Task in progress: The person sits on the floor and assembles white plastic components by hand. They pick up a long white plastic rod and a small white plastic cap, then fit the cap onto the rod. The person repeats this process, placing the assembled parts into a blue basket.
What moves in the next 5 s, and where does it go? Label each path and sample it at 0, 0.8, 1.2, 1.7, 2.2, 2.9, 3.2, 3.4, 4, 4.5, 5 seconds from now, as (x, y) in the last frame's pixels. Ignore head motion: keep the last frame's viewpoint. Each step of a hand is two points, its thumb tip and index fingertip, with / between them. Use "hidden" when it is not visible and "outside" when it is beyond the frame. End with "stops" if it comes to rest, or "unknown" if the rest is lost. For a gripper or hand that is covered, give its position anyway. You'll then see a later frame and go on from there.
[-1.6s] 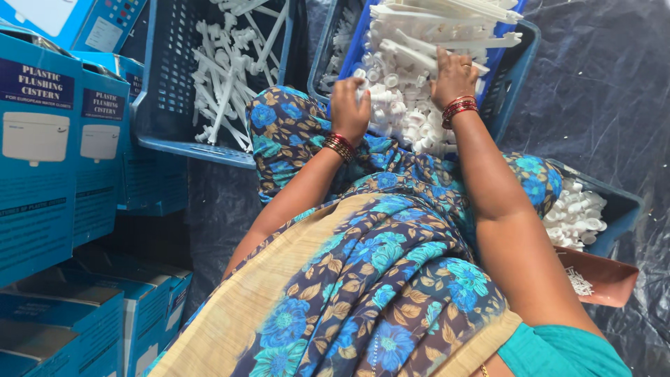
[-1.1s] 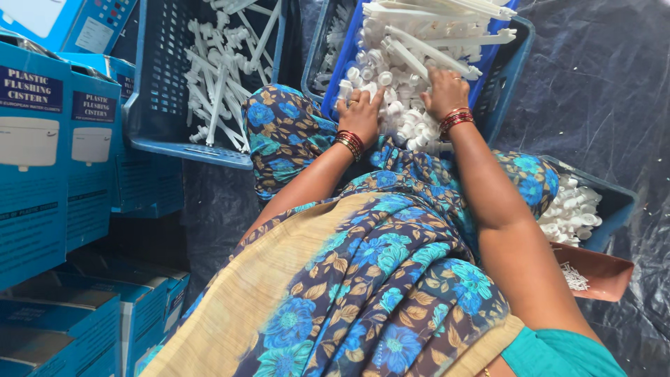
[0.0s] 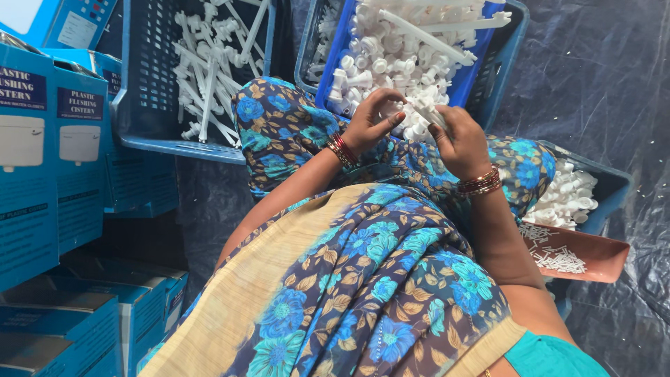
long white plastic rod: (434, 119) (459, 141) (461, 142) (462, 145) (470, 138) (469, 137) (470, 137) (470, 137) (449, 98) (432, 99) (427, 92)
small white plastic cap: (397, 106) (407, 112) (409, 113) (412, 117) (413, 117) (399, 118) (398, 118) (398, 118) (362, 104) (355, 110) (352, 108)
left hand: (402, 117)/(402, 102) (408, 123)/(412, 103) (408, 123)/(411, 105) (409, 127)/(414, 106) (410, 125)/(413, 107) (391, 110)/(399, 113) (390, 110)/(401, 112) (394, 110)/(400, 108) (361, 97)/(368, 92) (350, 101)/(356, 99) (346, 101)/(352, 99)
right hand: (431, 124)/(435, 108) (423, 130)/(423, 110) (424, 131)/(423, 112) (423, 133)/(423, 113) (426, 133)/(424, 112) (415, 130)/(414, 116) (412, 130)/(412, 116) (412, 129)/(412, 115) (573, 178)/(580, 172) (477, 240)/(507, 234) (514, 233)/(514, 233)

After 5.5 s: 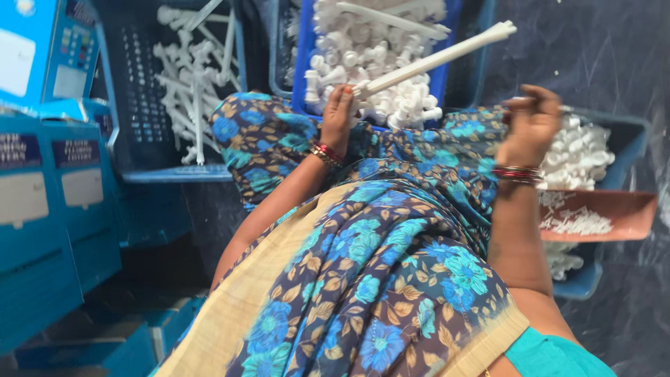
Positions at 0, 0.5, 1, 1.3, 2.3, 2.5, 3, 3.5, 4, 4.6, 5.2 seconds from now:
long white plastic rod: (435, 60) (452, 44) (456, 52) (439, 43) (451, 86) (454, 114) (452, 121) (396, 36) (236, 88) (180, 47) (180, 47)
small white plastic cap: (355, 97) (374, 89) (382, 90) (376, 90) (382, 98) (391, 104) (390, 108) (331, 77) (234, 72) (231, 62) (231, 62)
long white plastic rod: (393, 20) (393, 20) (393, 20) (393, 20) (393, 20) (393, 20) (393, 20) (393, 20) (396, 17) (405, 31) (408, 47)
tiny white plastic pin: (517, 101) (368, 96) (372, 95) (372, 95) hidden hidden hidden hidden hidden hidden hidden
left hand: (349, 90)/(358, 85) (357, 81)/(365, 80) (365, 85)/(374, 84) (363, 92)/(366, 84) (369, 95)/(376, 92) (379, 102)/(382, 101) (376, 108)/(379, 102) (326, 72)/(320, 69) (282, 69)/(248, 68) (304, 66)/(294, 59) (352, 69)/(350, 68)
right hand: (521, 99)/(526, 92) (373, 101)/(374, 93) (373, 102)/(379, 101) (377, 97)/(379, 103) (381, 116)/(400, 90) (373, 124)/(388, 97) (379, 119)/(391, 108) (402, 71)/(412, 54) (417, 44)/(420, 7) (421, 66)/(426, 52) (421, 82)/(433, 73)

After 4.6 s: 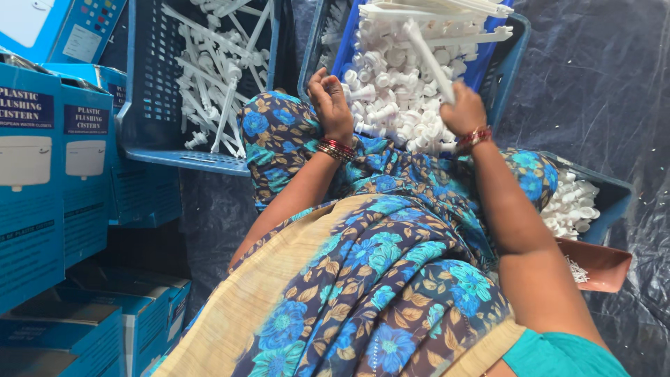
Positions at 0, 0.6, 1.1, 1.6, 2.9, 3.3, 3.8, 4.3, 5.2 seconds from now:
long white plastic rod: (431, 63) (433, 79) (442, 83) (477, 111) (445, 146) (452, 146) (448, 132) (453, 142) (457, 160)
small white plastic cap: hidden (362, 97) (382, 101) (383, 106) (384, 107) (387, 106) (390, 104) (397, 113) (402, 118)
left hand: (334, 78)/(324, 69) (379, 90)/(375, 88) (395, 113)/(387, 89) (397, 118)/(390, 93) (387, 86)/(394, 86) (400, 87)/(403, 87) (398, 86)/(404, 83) (407, 97)/(411, 98) (410, 122)/(410, 107)
right hand: (441, 99)/(447, 86) (439, 113)/(451, 108) (426, 112)/(428, 105) (486, 129)/(480, 94) (419, 122)/(428, 109) (419, 121)/(424, 108) (415, 113)/(423, 100) (413, 117)/(417, 97) (415, 133)/(418, 119)

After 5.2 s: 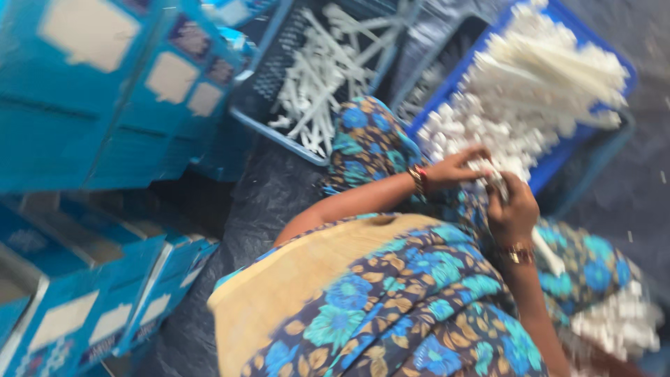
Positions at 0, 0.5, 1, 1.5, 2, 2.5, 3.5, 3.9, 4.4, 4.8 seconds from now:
long white plastic rod: (528, 224) (537, 218) (534, 217) (537, 217) (546, 218) (557, 214) (522, 161) (550, 160) (558, 156) (567, 161)
small white plastic cap: (483, 168) (481, 177) (479, 179) (477, 182) (477, 184) (480, 182) (444, 160) (452, 165) (458, 167) (463, 168)
tiny white plastic pin: hidden hidden hidden hidden hidden hidden hidden hidden (552, 198) (477, 167)
left hand: (489, 173)/(494, 160) (485, 189)/(487, 172) (482, 189)/(489, 171) (478, 191)/(482, 175) (476, 193)/(482, 174) (480, 181)/(485, 174) (447, 152)/(449, 151) (455, 153)/(455, 153) (468, 150)/(467, 154) (472, 152)/(472, 157)
right hand: (492, 184)/(500, 173) (494, 192)/(501, 177) (490, 190)/(497, 177) (486, 193)/(492, 179) (486, 193)/(491, 180) (485, 190)/(494, 172) (541, 328)/(557, 334) (559, 337)/(558, 335) (556, 200)/(560, 201) (472, 171)/(478, 171)

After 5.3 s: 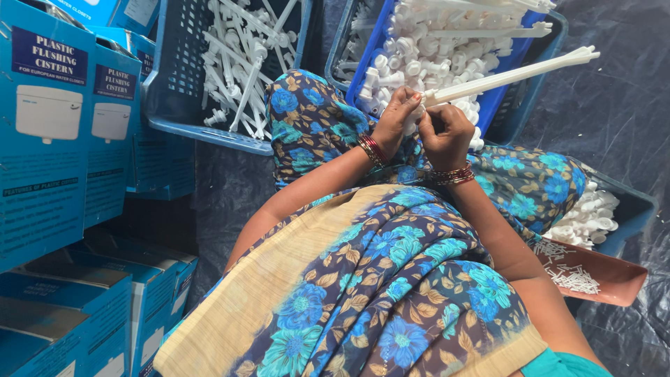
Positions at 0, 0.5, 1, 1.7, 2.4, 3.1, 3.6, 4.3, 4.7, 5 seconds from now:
long white plastic rod: (511, 76) (497, 74) (506, 76) (505, 99) (487, 125) (479, 126) stops
small white plastic cap: (416, 113) (425, 102) (435, 94) (437, 102) (430, 117) (425, 118) (426, 120) (426, 118) (424, 118) (421, 121)
tiny white plastic pin: (425, 107) (433, 100) (445, 95) hidden hidden hidden hidden hidden hidden hidden
left hand: (418, 95)/(418, 100) (432, 88)/(430, 83) (442, 95)/(436, 84) (430, 98)/(428, 93) (433, 115)/(429, 107) (430, 116)/(423, 111) (430, 120)/(425, 115) (431, 119)/(426, 113) (429, 119)/(424, 113) (425, 119)/(419, 113)
right hand: (422, 114)/(427, 113) (433, 102)/(433, 105) (445, 101)/(441, 99) (430, 114)/(448, 91) (426, 135)/(433, 107) (424, 134)/(426, 112) (426, 133)/(429, 117) (427, 126)/(431, 116) (426, 126)/(430, 117) (423, 128)/(426, 119)

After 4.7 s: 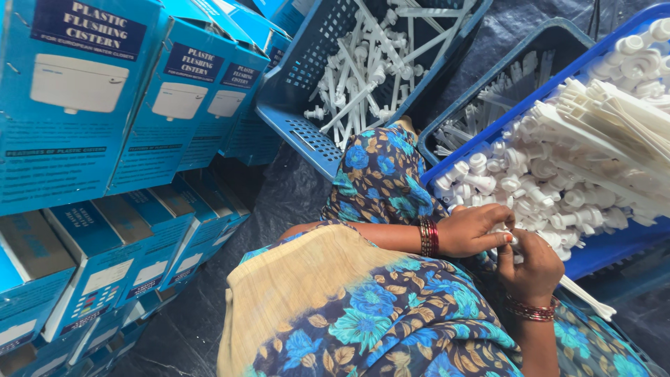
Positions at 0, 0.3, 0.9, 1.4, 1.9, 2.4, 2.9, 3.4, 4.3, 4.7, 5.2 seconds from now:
long white plastic rod: (560, 278) (559, 276) (556, 278) (587, 173) hidden hidden hidden hidden hidden hidden hidden
small white plastic cap: (505, 234) (502, 231) (498, 230) (490, 186) (383, 90) hidden hidden hidden hidden hidden hidden
bright blue tray of white parts: (583, 152) (583, 152) (583, 152) (583, 152) (583, 152) (583, 152) (583, 152) (583, 152) (583, 152) (583, 152) (572, 164)
left hand: (508, 239)/(508, 226) (505, 234)/(505, 220) (503, 234)/(503, 222) (491, 192)/(488, 178) (452, 178)/(444, 146) (396, 167)/(396, 164) (394, 233)/(393, 232) (437, 300)/(456, 302) (441, 348)/(461, 338) (456, 281)/(465, 274) (474, 278)/(484, 262)
right hand: (503, 240)/(513, 233) (501, 237)/(509, 230) (497, 236)/(507, 229) (544, 244)/(596, 236) (551, 210)/(566, 209) (518, 223)/(529, 221) (558, 250)/(564, 246) (542, 293)/(548, 287) outside outside (525, 236)/(560, 224)

